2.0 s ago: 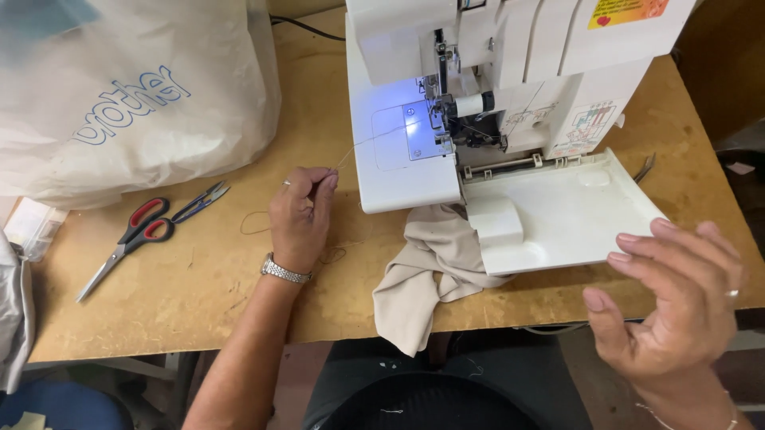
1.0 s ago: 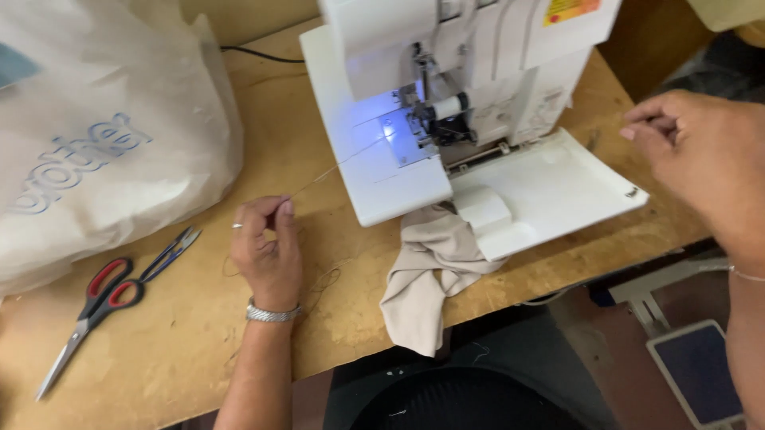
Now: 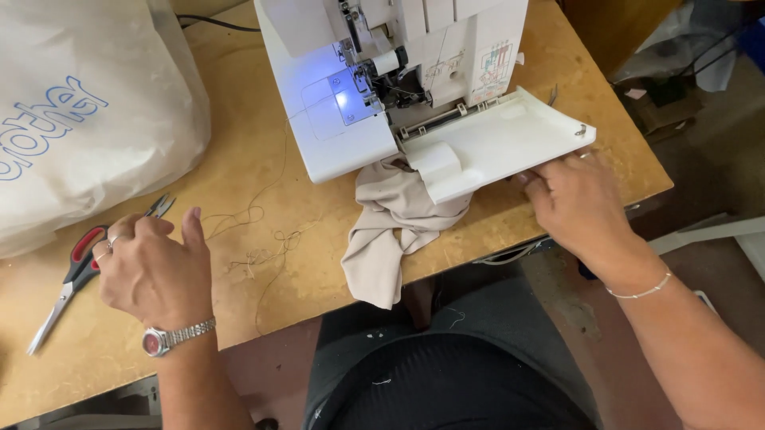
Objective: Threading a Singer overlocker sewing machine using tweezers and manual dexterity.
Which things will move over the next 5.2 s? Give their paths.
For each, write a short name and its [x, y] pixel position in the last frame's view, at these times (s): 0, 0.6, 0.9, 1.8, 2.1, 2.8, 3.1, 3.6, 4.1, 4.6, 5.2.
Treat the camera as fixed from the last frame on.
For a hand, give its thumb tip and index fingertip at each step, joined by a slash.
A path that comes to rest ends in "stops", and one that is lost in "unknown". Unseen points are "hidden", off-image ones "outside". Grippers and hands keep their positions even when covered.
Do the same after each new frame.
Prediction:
beige fabric scrap: [392, 223] [398, 209] [302, 221] [251, 215] stops
blue thread snips: [158, 208] [158, 208] [158, 208] [158, 208] [154, 206] [442, 222] [485, 154] [418, 108] [458, 128] [461, 139] [454, 129]
white hinged overlocker front cover: [496, 146] [500, 124] [499, 105] [473, 165] stops
thin beige thread: [253, 215] [253, 215] [253, 215] [253, 215] [253, 215] [253, 215] [253, 215] [331, 165] [409, 114] [426, 131] [427, 119]
left hand: [190, 213]/[167, 231] [368, 240]/[377, 230] [244, 230]/[247, 233] [270, 233]/[220, 216] [155, 253]/[143, 207] [421, 266]/[422, 239] [380, 174]/[367, 144] [361, 166]/[319, 96] [363, 162]/[320, 95] [410, 129]/[408, 137] [407, 125]/[408, 133]
right hand: [533, 178]/[528, 189] [477, 159]/[486, 169] [546, 128]/[537, 141] unknown

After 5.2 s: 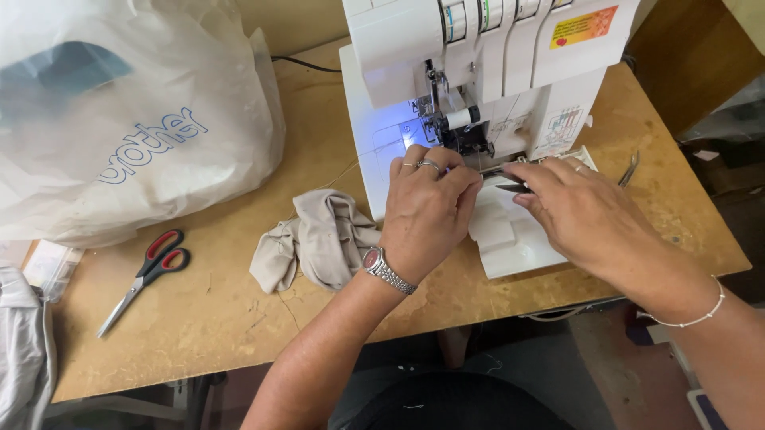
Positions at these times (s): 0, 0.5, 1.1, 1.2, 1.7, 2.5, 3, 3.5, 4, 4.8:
blue thread snips: [518, 185] [497, 177] [548, 221] [560, 222] [634, 114] [588, 142] stops
thin beige thread: [490, 171] [478, 175] [367, 145] [341, 143] [284, 158] [321, 181] [332, 179] stops
left hand: [474, 179]/[474, 185] [463, 180]/[468, 192] [350, 149]/[328, 180] [317, 148]/[290, 184] [201, 175]/[211, 206] [258, 190]/[248, 189] [244, 197]/[244, 201] stops
right hand: [517, 204]/[509, 164] [502, 182]/[493, 167] [526, 232]/[537, 209] [539, 233]/[551, 207] [640, 132]/[648, 93] [463, 170]/[476, 159] [464, 157]/[474, 152] [479, 145]/[478, 145] [460, 136]/[468, 139] [497, 134]/[504, 147]

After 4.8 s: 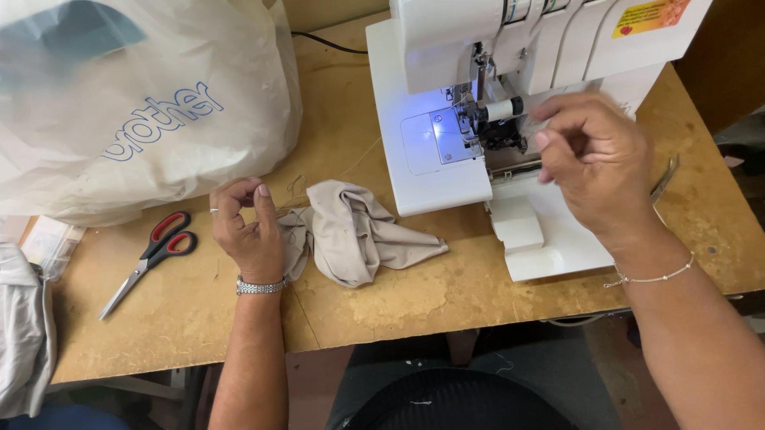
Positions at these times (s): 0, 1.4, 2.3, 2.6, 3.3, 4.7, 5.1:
thin beige thread: [347, 167] hidden hidden [536, 212] [521, 180] hidden hidden
left hand: [256, 186]/[259, 192] [607, 287]/[626, 250] [633, 356]/[640, 365] [534, 249]/[543, 226] [498, 223]/[523, 215] [583, 212]/[596, 186] [620, 252]/[654, 253]
right hand: [539, 131]/[545, 145] outside [557, 194]/[532, 186] [555, 196]/[534, 202] [547, 100]/[547, 106] unknown

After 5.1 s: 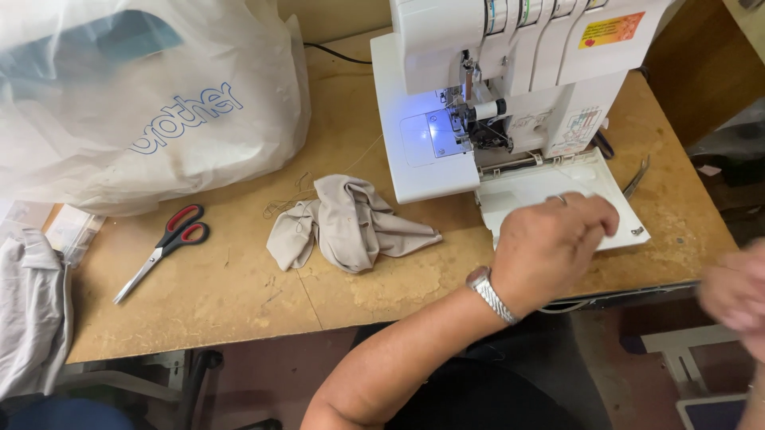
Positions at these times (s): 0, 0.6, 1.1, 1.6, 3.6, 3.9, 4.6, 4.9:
blue thread snips: [604, 145] [604, 145] [604, 145] [604, 145] hidden [404, 344] [316, 162] [325, 161]
thin beige thread: hidden hidden [473, 213] [496, 230] [297, 193] [276, 175] [212, 203] [210, 205]
left hand: [598, 234]/[627, 233] [498, 228]/[517, 228] [458, 243]/[457, 231] [483, 248]/[494, 241] [245, 196]/[251, 195] [239, 189]/[243, 192] [122, 182]/[133, 187] [125, 180]/[136, 187]

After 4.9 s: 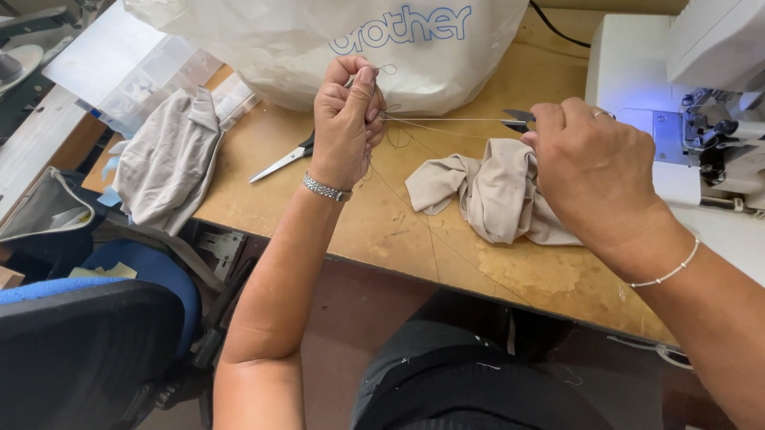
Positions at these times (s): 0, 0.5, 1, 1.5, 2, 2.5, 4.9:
beige fabric scrap: [493, 191] [493, 191] [493, 191] [493, 191] [493, 191] [493, 191] [533, 117]
blue thread snips: [524, 121] [520, 145] [513, 89] [516, 132] stops
thin beige thread: [424, 121] [374, 122] [359, 177] [329, 228] hidden hidden hidden
left hand: [367, 67]/[369, 77] [309, 32]/[317, 41] [252, 28]/[253, 50] [350, 123]/[350, 139] [622, 380]/[597, 364] [626, 383]/[635, 353] [491, 96]/[509, 91]
right hand: [525, 132]/[553, 130] [525, 161]/[543, 144] [541, 126]/[522, 78] [463, 373]/[427, 369] [630, 279]/[477, 258] [623, 297]/[555, 308] outside

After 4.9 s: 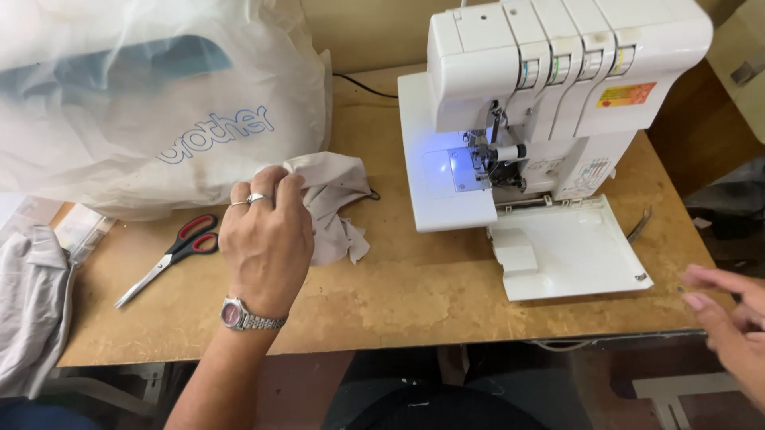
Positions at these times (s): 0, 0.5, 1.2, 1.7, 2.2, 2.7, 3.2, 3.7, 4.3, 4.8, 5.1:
metal tweezers: [639, 226] [639, 226] [639, 226] [639, 226] [639, 226] [639, 226] [639, 226] [639, 226] [582, 206] [531, 188] [520, 182]
left hand: [281, 195]/[294, 188] [329, 250]/[339, 215] [453, 232]/[448, 235] [438, 172]/[432, 136] [449, 173]/[438, 130] [433, 160]/[410, 116] [430, 157]/[409, 116] [403, 227]/[406, 216] [392, 304]/[395, 300] stops
right hand: [685, 295]/[696, 268] [586, 323]/[583, 304] [561, 214]/[566, 212] [527, 234]/[532, 233] [517, 244]/[524, 237] [497, 177]/[495, 180] [498, 213]/[495, 215] [643, 206]/[648, 211] [695, 197]/[698, 196] [590, 192]/[546, 184] [570, 180]/[545, 182]

